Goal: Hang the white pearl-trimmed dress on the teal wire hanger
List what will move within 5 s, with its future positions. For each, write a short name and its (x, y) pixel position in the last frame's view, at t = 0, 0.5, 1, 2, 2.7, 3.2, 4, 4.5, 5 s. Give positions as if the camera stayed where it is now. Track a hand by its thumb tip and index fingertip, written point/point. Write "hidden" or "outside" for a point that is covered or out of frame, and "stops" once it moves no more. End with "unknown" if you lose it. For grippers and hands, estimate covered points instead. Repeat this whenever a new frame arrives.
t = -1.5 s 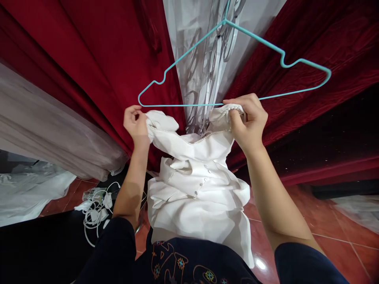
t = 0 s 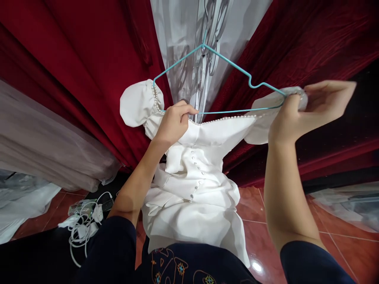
left hand: (184, 115)/(198, 117) (183, 115)/(199, 117) (182, 115)/(197, 116) (123, 88)/(132, 84) (174, 104)/(179, 101) (175, 116)/(183, 115) (179, 115)/(183, 115) (176, 123)/(182, 120) (153, 93)/(152, 101)
right hand: (292, 100)/(304, 96) (258, 74)/(255, 72) (224, 94)/(220, 84) (210, 116)/(201, 113) (205, 118)/(195, 114) (240, 90)/(230, 88) (266, 114)/(264, 105) (226, 111)/(220, 110) (227, 109)/(221, 110)

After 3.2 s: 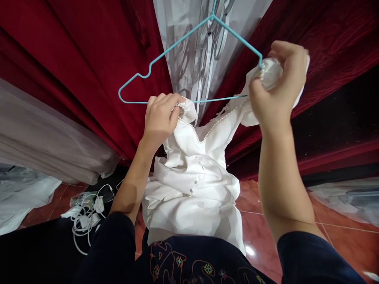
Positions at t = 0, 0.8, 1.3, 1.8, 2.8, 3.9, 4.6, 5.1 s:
left hand: (174, 108)/(183, 107) (179, 107)/(182, 107) (176, 116)/(181, 112) (149, 81)/(148, 91) (189, 105)/(200, 106) (188, 104)/(196, 107) (189, 108)/(198, 107) (150, 76)/(147, 69)
right hand: (249, 77)/(237, 74) (277, 104)/(277, 94) (231, 102)/(223, 100) (232, 99)/(224, 101) (260, 109)/(264, 98) (281, 37)/(286, 30) (199, 111)/(197, 106) (202, 110)/(193, 102)

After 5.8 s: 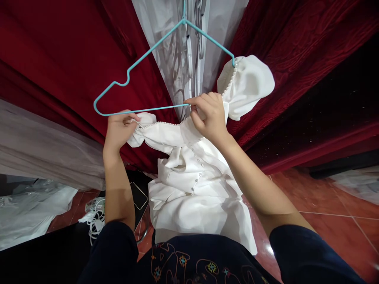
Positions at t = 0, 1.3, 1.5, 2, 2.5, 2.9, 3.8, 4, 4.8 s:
teal wire hanger: (184, 65) (186, 63) (187, 63) (189, 62) (194, 63) stops
left hand: (140, 119)/(139, 121) (159, 113)/(163, 111) (159, 115)/(163, 111) (164, 113)/(169, 112) (163, 115)/(170, 104) (140, 128)/(135, 126) (134, 53)/(129, 59) (154, 73)/(148, 73) (133, 76)/(142, 80)
right hand: (194, 109)/(183, 105) (278, 56)/(275, 39) (303, 52)/(296, 46) (256, 103)/(266, 88) (205, 104)/(198, 103) (204, 104)/(198, 105) (202, 105)/(195, 105) stops

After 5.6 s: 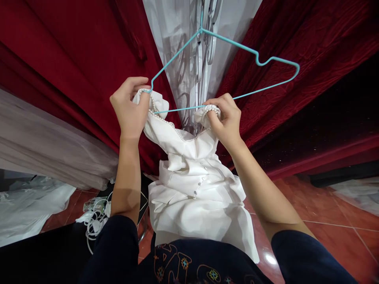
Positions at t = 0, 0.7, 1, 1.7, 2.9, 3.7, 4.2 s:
left hand: (148, 88)/(149, 83) (178, 87)/(186, 73) (193, 110)/(206, 106) (184, 110)/(201, 110) (181, 110)/(194, 111) (184, 111)/(196, 110) (141, 96)/(144, 79)
right hand: (210, 109)/(203, 107) (210, 108)/(203, 107) (210, 114)/(203, 107) (311, 50)/(317, 45) (245, 53)/(237, 64) (198, 110)/(193, 102) (199, 112)/(191, 108)

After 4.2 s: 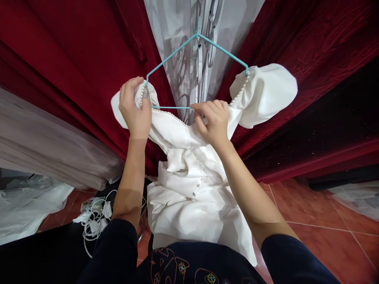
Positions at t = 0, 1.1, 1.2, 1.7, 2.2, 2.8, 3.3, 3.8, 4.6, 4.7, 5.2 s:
teal wire hanger: (197, 72) (195, 71) (196, 72) (196, 72) (197, 72) (202, 72) (203, 71) (204, 71) (204, 69) (199, 71) (196, 73)
left hand: (141, 97)/(144, 81) (168, 117)/(184, 110) (168, 115)/(181, 108) (167, 116)/(177, 113) (166, 116)/(178, 113) (173, 120)/(185, 112) (141, 121)/(135, 119) (157, 70)/(148, 75) (185, 110)/(198, 111) (180, 109)/(194, 110) (178, 110)/(191, 111)
right hand: (199, 114)/(190, 110) (198, 112)/(192, 111) (199, 115)/(192, 111) (243, 86)/(244, 70) (306, 77)/(302, 81) (213, 114)/(206, 109) (213, 111)/(209, 109) (211, 112)/(208, 111) (223, 118)/(215, 107) (254, 110)/(252, 101) (275, 101)/(275, 96)

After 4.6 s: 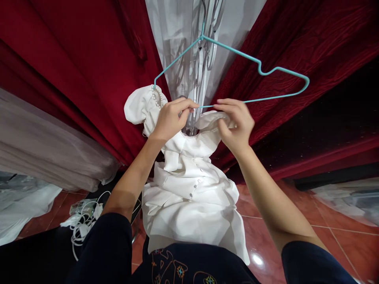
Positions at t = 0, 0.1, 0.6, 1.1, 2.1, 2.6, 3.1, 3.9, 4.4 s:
teal wire hanger: (204, 72) (199, 74) stops
left hand: (184, 111)/(197, 112) (180, 110)/(193, 112) (177, 111)/(190, 113) (177, 112)/(190, 114) (178, 112)/(190, 109) (150, 103)/(161, 90) (130, 96)/(128, 82) (152, 141)/(153, 146) (171, 116)/(177, 117)
right hand: (221, 120)/(214, 110) (251, 114)/(249, 105) (268, 106)/(269, 102) (255, 64)/(251, 59) (198, 119)/(193, 108) (206, 116)/(197, 109) (206, 114)/(195, 108) (203, 114)/(193, 109) (202, 118)/(193, 111)

